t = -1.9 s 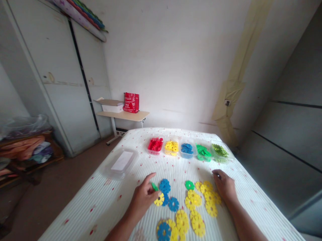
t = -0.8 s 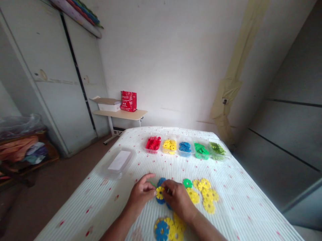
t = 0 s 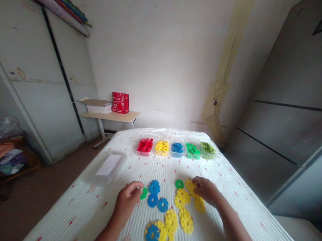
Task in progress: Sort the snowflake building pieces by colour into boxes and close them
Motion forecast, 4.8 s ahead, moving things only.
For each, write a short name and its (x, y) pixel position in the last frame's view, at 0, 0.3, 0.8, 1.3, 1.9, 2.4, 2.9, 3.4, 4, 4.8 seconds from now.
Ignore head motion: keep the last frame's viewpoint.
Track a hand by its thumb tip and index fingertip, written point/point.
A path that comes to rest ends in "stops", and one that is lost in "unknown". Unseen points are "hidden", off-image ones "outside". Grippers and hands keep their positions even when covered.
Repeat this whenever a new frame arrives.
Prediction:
yellow snowflake piece: (190, 184) (190, 184) (193, 182) (191, 175) (165, 141) hidden hidden hidden hidden hidden
yellow snowflake piece: (194, 192) (194, 192) (196, 190) (191, 183) (162, 146) hidden hidden hidden hidden hidden
left hand: (142, 188)/(143, 188) (141, 187)/(142, 187) (141, 187)/(142, 186) (141, 185)/(142, 185) (139, 185)/(141, 185) (137, 186)/(140, 186) (135, 185)/(137, 184) stops
right hand: (199, 190)/(192, 183) (199, 190)/(194, 185) (196, 181)/(196, 180) (194, 173)/(197, 173) (167, 138)/(170, 138) (198, 156)/(197, 155) (202, 165)/(200, 164) (210, 166)/(208, 166) (205, 168)/(203, 168) (154, 191)/(157, 186)

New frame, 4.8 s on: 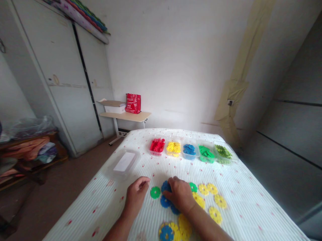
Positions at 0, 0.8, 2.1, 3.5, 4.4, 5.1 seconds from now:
green snowflake piece: (193, 187) (193, 187) (193, 187) (193, 187) (193, 187) (199, 163)
blue snowflake piece: (167, 188) (191, 148) hidden hidden hidden hidden
left hand: (149, 183)/(150, 182) (149, 183)/(150, 182) (197, 219)/(198, 200) (168, 154)/(166, 150) (144, 178)/(147, 176) (144, 178)/(147, 177)
right hand: (167, 191)/(170, 187) (191, 149)/(191, 145) (227, 177)/(224, 177) (227, 178)/(224, 178) (219, 178)/(217, 178) (202, 166)/(199, 167)

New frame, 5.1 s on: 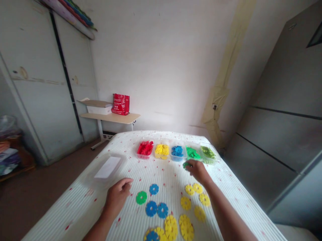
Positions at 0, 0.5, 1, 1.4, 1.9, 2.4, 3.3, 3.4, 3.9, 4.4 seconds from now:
yellow snowflake piece: (186, 203) (186, 203) (186, 203) (187, 204) (172, 164) hidden hidden hidden hidden hidden
yellow snowflake piece: (190, 189) (190, 189) (190, 189) (190, 189) (190, 189) (190, 189) (162, 149) hidden hidden hidden
left hand: (130, 184)/(133, 182) (130, 184)/(133, 183) (174, 199)/(177, 196) (184, 203)/(185, 199) (171, 165)/(172, 165) (173, 167)/(175, 166) (166, 153)/(166, 150) (162, 160)/(164, 159) (131, 185)/(133, 185) (131, 185)/(134, 185)
right hand: (188, 167)/(186, 169) (211, 170)/(208, 170) (214, 176)/(212, 176) (214, 176)/(212, 176) (214, 176)/(212, 176) (214, 176)/(212, 176) (214, 176)/(212, 176) (214, 176)/(212, 176) (200, 186)/(199, 183) (202, 187)/(201, 184)

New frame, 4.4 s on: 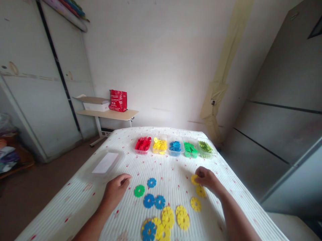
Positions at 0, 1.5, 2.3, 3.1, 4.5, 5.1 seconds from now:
blue snowflake piece: (159, 202) (159, 202) (160, 202) (163, 191) hidden hidden
left hand: (129, 179)/(132, 180) (128, 180)/(132, 179) (129, 179)/(132, 179) (129, 179)/(132, 179) (130, 180)/(133, 180) (166, 227)/(168, 214)
right hand: (198, 180)/(197, 177) (154, 183)/(150, 179) (164, 206)/(158, 199) (165, 194)/(161, 190) (205, 172)/(202, 172) (204, 174)/(201, 174)

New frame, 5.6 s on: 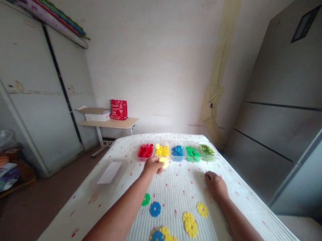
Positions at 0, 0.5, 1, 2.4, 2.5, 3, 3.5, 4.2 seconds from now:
right hand: (208, 177)/(205, 178) (208, 177)/(205, 179) (208, 178)/(205, 179) (197, 149)/(196, 145) (200, 150)/(199, 146) (210, 174)/(207, 174) stops

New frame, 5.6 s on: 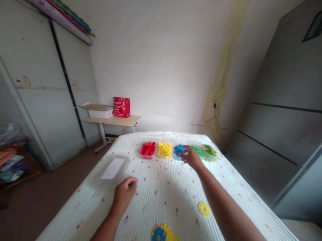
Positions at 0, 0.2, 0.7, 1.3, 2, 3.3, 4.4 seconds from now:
blue snowflake piece: (159, 235) (159, 235) (162, 234) (159, 237) (156, 240) (166, 207) hidden
bunch of yellow snowflake pieces: (171, 235) (171, 235) (171, 235) (177, 235) (164, 156) hidden hidden
left hand: (137, 183)/(139, 183) (138, 184)/(140, 184) outside/(172, 227) (172, 239)/(176, 234) (166, 153)/(165, 156) (145, 181)/(146, 181) (156, 187)/(158, 186)
right hand: (182, 157)/(180, 152) (194, 158)/(193, 158) (216, 177)/(215, 178) (215, 177)/(214, 179) (214, 177)/(213, 179) (167, 214)/(167, 210) (217, 171)/(215, 172)

